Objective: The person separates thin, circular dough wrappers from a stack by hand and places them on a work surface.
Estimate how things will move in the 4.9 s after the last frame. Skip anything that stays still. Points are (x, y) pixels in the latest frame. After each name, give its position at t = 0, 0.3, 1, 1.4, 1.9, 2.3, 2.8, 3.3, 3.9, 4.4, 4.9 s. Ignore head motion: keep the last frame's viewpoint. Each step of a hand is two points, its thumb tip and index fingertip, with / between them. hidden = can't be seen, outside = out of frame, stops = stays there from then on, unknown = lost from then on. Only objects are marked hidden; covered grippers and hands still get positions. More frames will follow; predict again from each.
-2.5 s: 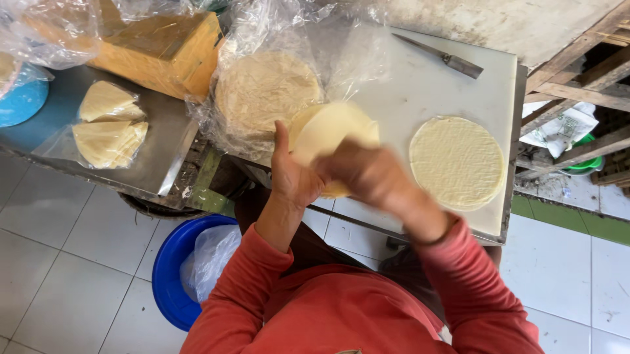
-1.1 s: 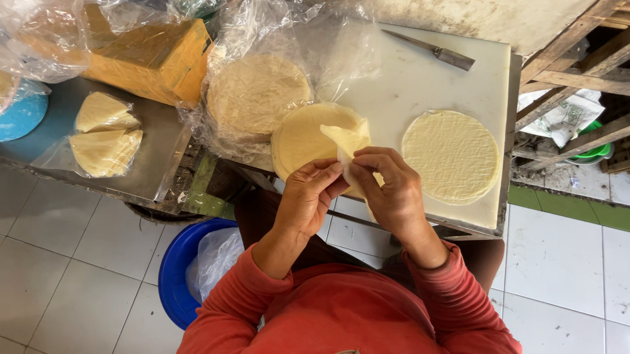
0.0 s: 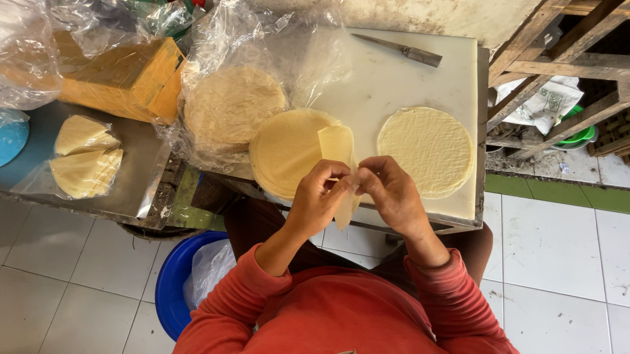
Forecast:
thin round dough wrapper: (341, 162) (344, 165) (338, 165) (346, 178) (349, 178) (353, 183) (349, 197) (350, 195) (362, 184) (377, 181) (429, 212)
thin round dough wrapper: (337, 162) (341, 165) (334, 165) (340, 180) (336, 176) (339, 185) (338, 199) (340, 199) (335, 185) (335, 185) (307, 199)
left hand: (349, 181)/(349, 176) (348, 177)/(351, 174) (344, 174)/(344, 171) (332, 168)/(333, 165) (320, 160)/(327, 163) (328, 171)/(332, 168) (338, 165)/(341, 162) (344, 175)/(346, 159) (315, 153)/(322, 163) (314, 152)/(323, 154) (252, 163)/(265, 160)
right hand: (364, 174)/(362, 171) (362, 169)/(361, 171) (348, 177)/(349, 170) (355, 173)/(355, 171) (360, 172)/(360, 169) (361, 161)/(355, 160) (353, 174)/(352, 168) (354, 168)/(354, 161) (375, 162)/(372, 164) (391, 166)/(372, 164) (489, 195)/(470, 187)

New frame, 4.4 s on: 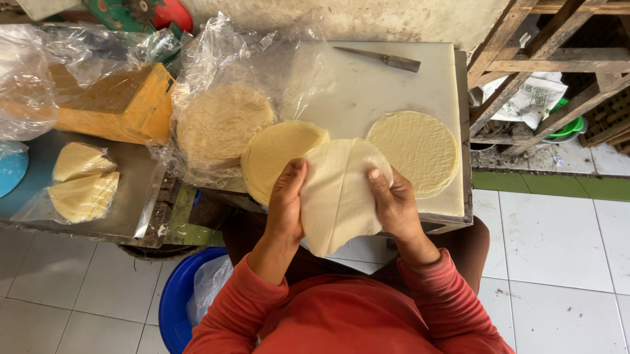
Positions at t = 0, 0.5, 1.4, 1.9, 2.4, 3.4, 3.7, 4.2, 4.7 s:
thin round dough wrapper: (362, 189) (417, 216) (409, 152) (407, 152) (409, 152) hidden hidden hidden hidden
thin round dough wrapper: (323, 195) (298, 211) (230, 222) (232, 219) (277, 206) (410, 161) (411, 152) stops
left hand: (300, 165)/(309, 167) (242, 180)/(255, 176) (186, 199)/(191, 197) (190, 196)/(198, 195) (256, 187)/(266, 182) (377, 128)/(371, 121) (371, 141)/(364, 119) (371, 146)/(367, 126) (376, 153)/(372, 129)
right hand: (374, 173)/(357, 172) (472, 194)/(454, 188) (413, 186)/(403, 175) (421, 198)/(403, 180) (392, 212)/(393, 179) (447, 143)/(454, 127) (446, 145)/(461, 122) (444, 160)/(456, 132) (443, 164)/(457, 135)

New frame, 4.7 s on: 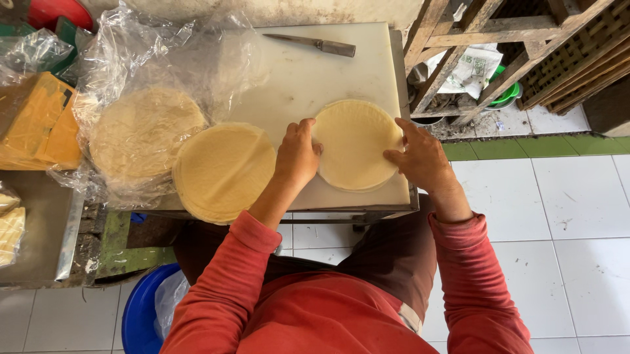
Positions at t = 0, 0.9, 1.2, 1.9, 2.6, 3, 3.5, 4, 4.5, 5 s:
thin round dough wrapper: (224, 171) (224, 171) (224, 171) (206, 177) (353, 156) (353, 151) stops
left hand: (319, 147)/(311, 121) (242, 172)/(235, 160) (207, 196)/(192, 183) (210, 188)/(182, 146) (318, 145)/(300, 101) (313, 137)/(300, 109) (310, 133)/(300, 111) (310, 133)/(304, 111) (193, 195)/(173, 179) (183, 173)/(184, 164)
right hand: (386, 153)/(398, 120) (332, 167)/(338, 145) (253, 147)/(268, 135) (221, 184)/(216, 175) (390, 114)/(396, 99) (389, 131)/(393, 112) (385, 126)/(391, 110) (384, 129)/(392, 111) (284, 165)/(284, 149) (238, 192)/(230, 174)

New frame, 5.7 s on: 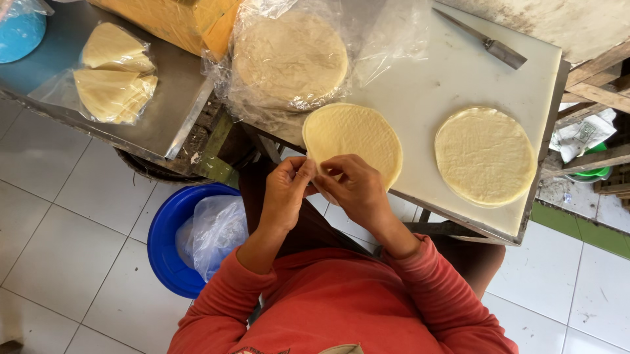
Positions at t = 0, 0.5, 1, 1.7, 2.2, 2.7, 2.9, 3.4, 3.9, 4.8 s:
thin round dough wrapper: (485, 155) (485, 155) (485, 155) (493, 145) (499, 143) (497, 143) (490, 143) stops
stack of round dough wrappers: (352, 148) (359, 154) (352, 134) stops
left hand: (308, 163)/(315, 165) (315, 158)/(312, 160) (454, 188)/(463, 174) (470, 182)/(472, 181) (464, 171)/(480, 171) (457, 168)/(471, 173) (454, 168)/(472, 172) (458, 175)/(470, 174) (453, 176)/(470, 174) (471, 170)/(468, 165)
right hand: (319, 177)/(324, 165) (392, 187)/(400, 175) (536, 206)/(548, 199) (535, 204)/(545, 196) (506, 192)/(524, 184) (496, 188)/(508, 184) (472, 194)/(482, 180) (470, 181)/(478, 178) (468, 182)/(472, 182) (482, 201)/(491, 197)

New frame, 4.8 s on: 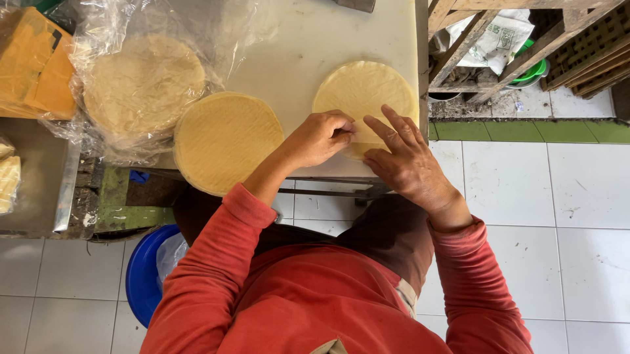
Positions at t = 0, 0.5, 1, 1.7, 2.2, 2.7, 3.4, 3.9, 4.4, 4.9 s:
right hand: (366, 164)/(372, 158) (371, 157)/(372, 151) (374, 151)/(378, 148) (374, 148)/(380, 144) (375, 146)/(381, 141) (388, 141)/(396, 137) (377, 160)/(380, 154) (387, 162)/(380, 151) (379, 151)/(383, 145) (376, 155)/(381, 147)

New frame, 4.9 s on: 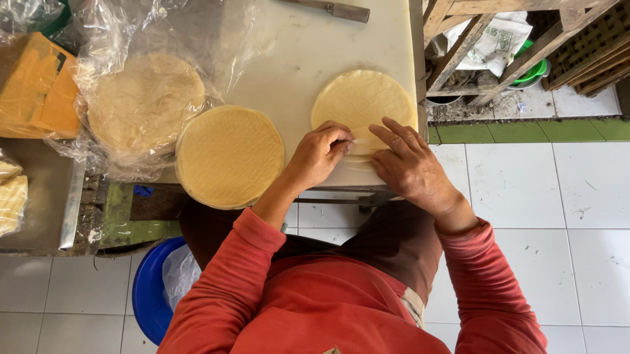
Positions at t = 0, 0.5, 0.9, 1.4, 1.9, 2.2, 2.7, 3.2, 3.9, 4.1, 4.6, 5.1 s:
right hand: (376, 164)/(380, 156) (378, 155)/(385, 151) (378, 154)/(385, 150) (386, 156)/(394, 152) (386, 168)/(383, 160) (391, 167)/(383, 155) (382, 155)/(389, 151) (379, 173)/(386, 156) (392, 166)/(381, 153) (381, 161)/(380, 153) (383, 180)/(383, 167) (380, 177)/(389, 159)

